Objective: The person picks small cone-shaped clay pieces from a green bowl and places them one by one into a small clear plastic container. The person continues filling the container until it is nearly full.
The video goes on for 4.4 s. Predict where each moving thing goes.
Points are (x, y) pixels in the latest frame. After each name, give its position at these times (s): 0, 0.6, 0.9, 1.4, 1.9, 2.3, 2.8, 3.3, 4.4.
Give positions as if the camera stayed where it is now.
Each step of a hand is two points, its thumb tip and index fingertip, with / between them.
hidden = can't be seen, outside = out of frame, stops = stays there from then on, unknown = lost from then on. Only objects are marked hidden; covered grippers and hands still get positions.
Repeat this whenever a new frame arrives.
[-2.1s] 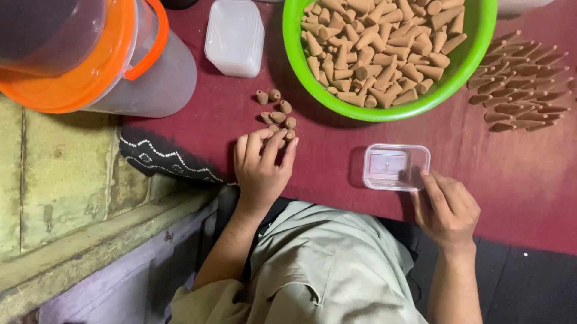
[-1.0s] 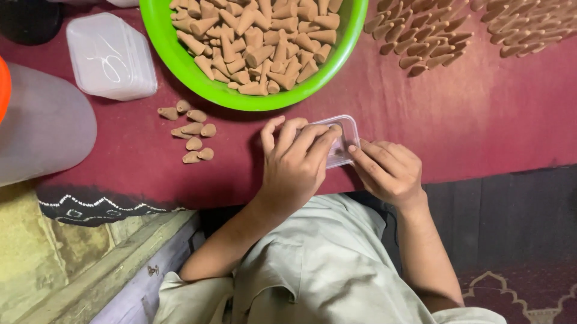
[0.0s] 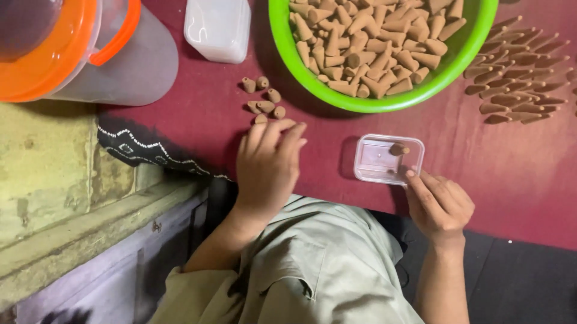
brown clay cone: (295, 136) (327, 141) (345, 144) (389, 148) stops
brown clay cone: (279, 112) (279, 112) (279, 112) (279, 112) (279, 112) (279, 112) (280, 112) (368, 153) (375, 143)
left hand: (302, 136)/(302, 124) (274, 135)/(276, 128) (356, 156)/(359, 144) (402, 150)/(405, 148) (320, 126)/(318, 115) (295, 117)/(292, 111) (293, 118)/(291, 116) (388, 162)/(390, 156) (350, 135)/(346, 130)

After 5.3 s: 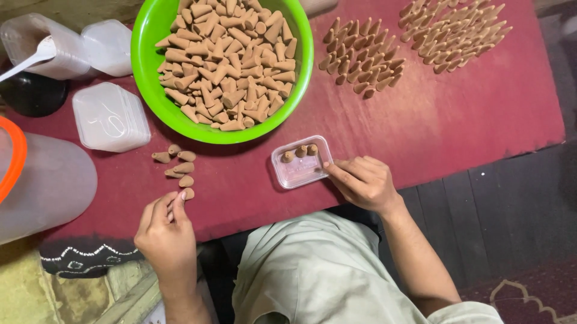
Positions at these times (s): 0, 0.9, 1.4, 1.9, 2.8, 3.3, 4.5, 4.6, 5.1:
brown clay cone: (172, 211) hidden hidden (286, 167) stops
brown clay cone: (184, 167) (184, 167) (184, 167) (178, 167) (305, 160) (315, 159) (306, 159) stops
brown clay cone: (187, 156) (187, 156) (187, 156) (187, 156) (187, 156) (187, 156) (186, 156) (191, 158) (295, 167)
left hand: (179, 193)/(177, 195) (285, 165)/(286, 160) (290, 166)/(287, 155) (178, 171)/(165, 166) (304, 161)/(304, 158) (316, 160)/(317, 161) (185, 156)/(185, 158) (189, 159)/(190, 160) (295, 170)/(293, 168)
right hand: (329, 170)/(326, 164) (332, 168)/(326, 166) (331, 167)/(326, 166) (326, 167)/(323, 167) (332, 167)/(325, 165) (334, 166)/(327, 167) (330, 183)/(328, 165) (330, 181)/(327, 165) (315, 195)/(313, 159)

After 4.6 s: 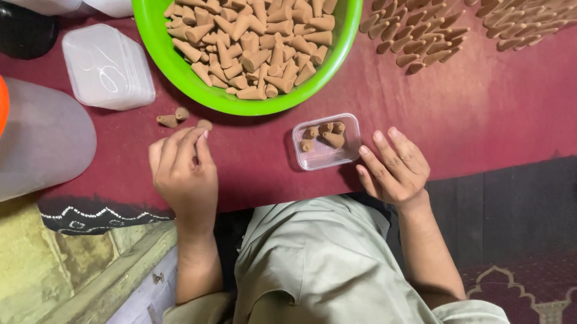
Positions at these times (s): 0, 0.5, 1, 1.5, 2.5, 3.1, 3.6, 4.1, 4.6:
brown clay cone: (334, 140) (334, 140) (338, 143) (341, 144) (338, 141) (341, 142) (343, 145) stops
brown clay cone: (204, 126) (321, 149) (325, 144) stops
brown clay cone: (197, 151) (197, 151) (197, 151) (197, 151) (204, 151) (316, 161) (323, 156) stops
left hand: (204, 129)/(205, 130) (324, 155)/(322, 152) (331, 148)/(329, 146) (334, 150)/(332, 144) (209, 152)/(198, 145) (320, 164)/(317, 156) (325, 155)/(320, 158) (325, 158)/(320, 163) (315, 155)/(306, 153)
right hand: (358, 168)/(357, 150) (340, 181)/(342, 141) (336, 182)/(344, 148) (338, 180)/(341, 142) (341, 175)/(343, 141) (338, 177)/(338, 139) (343, 179)/(345, 147) stops

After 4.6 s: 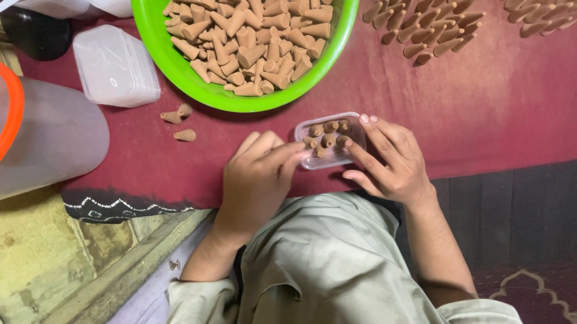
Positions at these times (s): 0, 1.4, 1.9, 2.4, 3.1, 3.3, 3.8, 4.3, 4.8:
brown clay cone: (185, 135) (332, 152) (338, 150) (338, 150) (337, 143) (321, 142) (305, 147) (299, 150) (280, 153)
left hand: (309, 151)/(301, 149) (331, 161)/(334, 155) (332, 158)/(342, 154) (333, 159)/(344, 154) (333, 158)/(337, 148) (312, 153)/(317, 145) (297, 155)/(299, 150) (285, 156)/(289, 157) (265, 160)/(267, 159)
right hand: (343, 172)/(346, 144) (345, 171)/(349, 142) (347, 169)/(351, 144) (350, 163)/(351, 142) (358, 151)/(356, 143) (353, 145)/(356, 139) (344, 145)/(358, 144) (345, 153)/(355, 144) (358, 149)/(347, 127)

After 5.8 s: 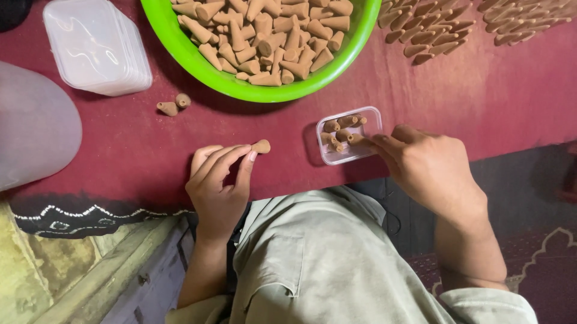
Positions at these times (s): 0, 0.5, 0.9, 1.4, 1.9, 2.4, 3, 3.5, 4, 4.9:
brown clay cone: (356, 139) (359, 135) (360, 136) (360, 131) (365, 130) stops
brown clay cone: (261, 147) (261, 149) (267, 151) (308, 158) (325, 163) (374, 149) (360, 143) (371, 139) (408, 96) (386, 103)
brown clay cone: (182, 101) (182, 101) (182, 101) (182, 101) (182, 101) (182, 101) (182, 101) (182, 101) (204, 107) (261, 121)
left hand: (250, 150)/(252, 151) (256, 155)/(253, 151) (264, 156)/(262, 152) (306, 162)/(306, 161) (326, 169)/(327, 163) (350, 164)/(351, 156) (243, 146)/(238, 144) (197, 134)/(193, 130) (205, 110)/(198, 101) (364, 148)/(377, 141)
right hand: (375, 147)/(375, 140) (376, 141)/(374, 142) (367, 142)/(368, 138) (369, 137)/(374, 134) (374, 149)/(372, 148) (390, 151)/(392, 147) (375, 136)/(374, 143) (380, 143)/(383, 140) (420, 92)/(425, 101) (404, 106)/(405, 103)

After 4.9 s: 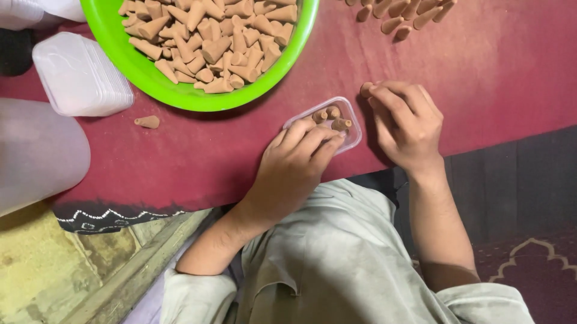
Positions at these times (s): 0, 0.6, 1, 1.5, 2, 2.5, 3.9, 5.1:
brown clay cone: (367, 89) (361, 85) (317, 77) (319, 90) stops
brown clay cone: (220, 126) (258, 133) (213, 128) (216, 126) (220, 126) stops
brown clay cone: hidden (398, 32) (398, 32) (398, 32) (387, 24) (334, 138) (326, 138) (326, 138)
brown clay cone: hidden hidden hidden hidden hidden (379, 34) (395, 32) (321, 142)
left hand: (326, 147)/(340, 137) (246, 143)/(247, 136) (205, 135)/(205, 126) (209, 132)/(206, 124) (215, 129)/(209, 123) stops
right hand: (375, 94)/(372, 91) (373, 88)/(373, 89) (331, 79)/(319, 80) (329, 84)/(320, 88) (397, 14)/(394, 18) (336, 145)/(342, 135) (406, 35)/(407, 18) (341, 149)/(336, 142)

